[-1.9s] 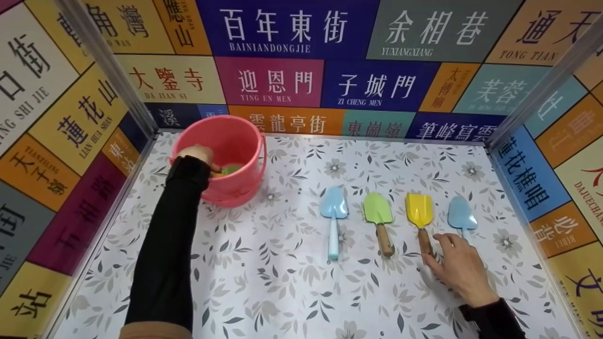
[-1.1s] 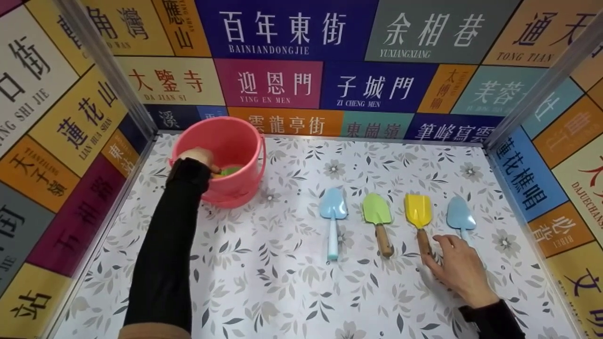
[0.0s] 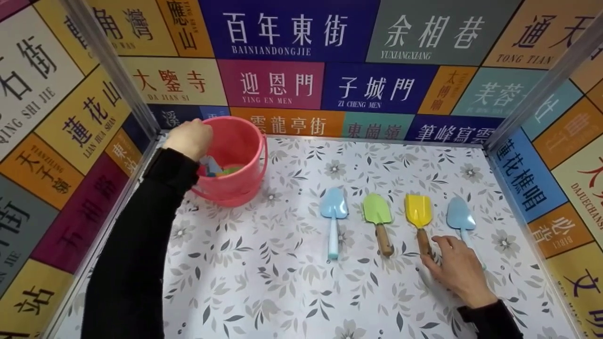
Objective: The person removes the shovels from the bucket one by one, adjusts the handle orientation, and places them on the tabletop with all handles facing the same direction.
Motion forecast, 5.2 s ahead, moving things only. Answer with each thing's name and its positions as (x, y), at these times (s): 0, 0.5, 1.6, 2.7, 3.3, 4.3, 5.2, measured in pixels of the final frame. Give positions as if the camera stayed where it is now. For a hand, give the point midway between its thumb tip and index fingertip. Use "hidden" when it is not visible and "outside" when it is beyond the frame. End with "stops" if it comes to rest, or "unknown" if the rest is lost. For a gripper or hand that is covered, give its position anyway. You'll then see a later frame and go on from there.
light blue shovel: (207, 166) (198, 157) (226, 142) (334, 184) (351, 193) (358, 200) (345, 214)
left hand: (208, 136) (185, 139) (205, 139) (308, 190) (327, 201) (333, 206) (341, 226)
right hand: (434, 243) (435, 244) (431, 231) (394, 194) (388, 185) (385, 185) (369, 193)

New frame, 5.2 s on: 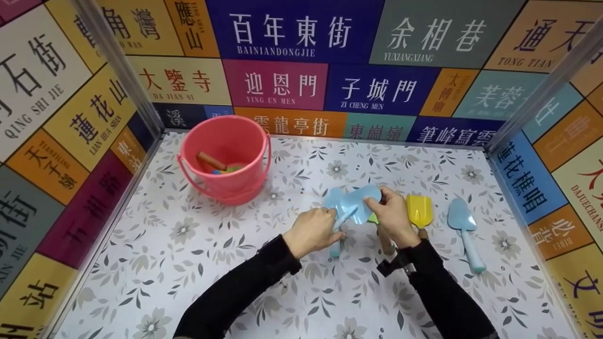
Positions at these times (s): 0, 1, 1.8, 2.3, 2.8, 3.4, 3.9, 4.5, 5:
light blue shovel: (347, 213) (345, 214) (302, 207) (300, 213) (298, 215) stops
left hand: (343, 225) (342, 224) (311, 214) (308, 221) (307, 224) (306, 223) (306, 223) (283, 201) (235, 154)
right hand: (372, 192) (370, 193) (421, 233) (436, 248) (440, 256) (441, 251) (444, 245) (449, 236) (449, 235)

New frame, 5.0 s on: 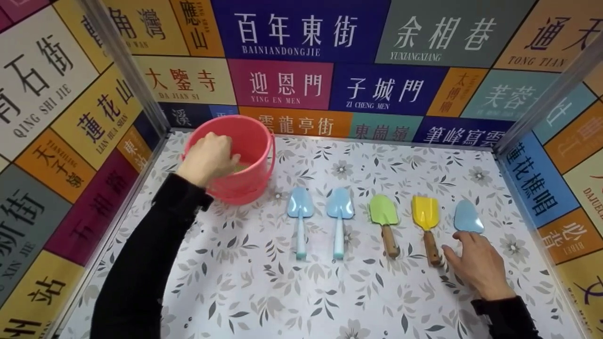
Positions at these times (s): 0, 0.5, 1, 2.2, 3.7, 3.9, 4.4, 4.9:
green shovel with yellow handle: hidden hidden hidden hidden (221, 154) (221, 152) (232, 140) (282, 156)
left hand: (239, 154) (238, 160) (234, 161) (233, 157) (216, 145) (215, 145) (212, 143) (264, 161)
right hand: (456, 238) (455, 239) (455, 240) (455, 240) (457, 238) (456, 238) (451, 233) (435, 213)

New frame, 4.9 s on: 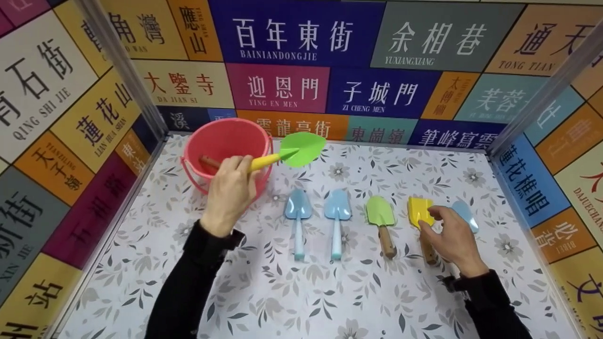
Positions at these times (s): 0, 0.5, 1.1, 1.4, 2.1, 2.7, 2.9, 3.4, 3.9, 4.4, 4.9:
green shovel with yellow handle: (280, 157) (321, 187) (341, 200) (348, 206) (351, 210) (355, 214) (351, 217) (346, 220) (345, 220) (318, 214) (271, 227)
left hand: (262, 162) (302, 192) (322, 208) (330, 212) (336, 218) (340, 220) (345, 224) (347, 233) (346, 232) (320, 226) (278, 240)
right hand: (430, 213) (412, 200) (390, 187) (383, 188) (381, 189) (379, 187) (375, 188) (368, 191) (367, 190) (390, 192) (426, 210)

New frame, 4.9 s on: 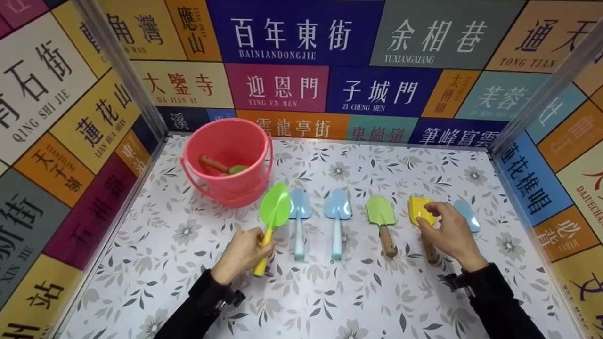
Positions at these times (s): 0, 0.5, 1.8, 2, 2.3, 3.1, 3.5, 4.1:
green shovel with yellow handle: (270, 227) (255, 240) stops
left hand: (278, 240) (264, 249) (259, 251) (260, 251) (261, 251) (251, 238) (244, 198) (235, 154)
right hand: (427, 209) (440, 219) (448, 230) (447, 230) (447, 231) (445, 232) (444, 233) (444, 237)

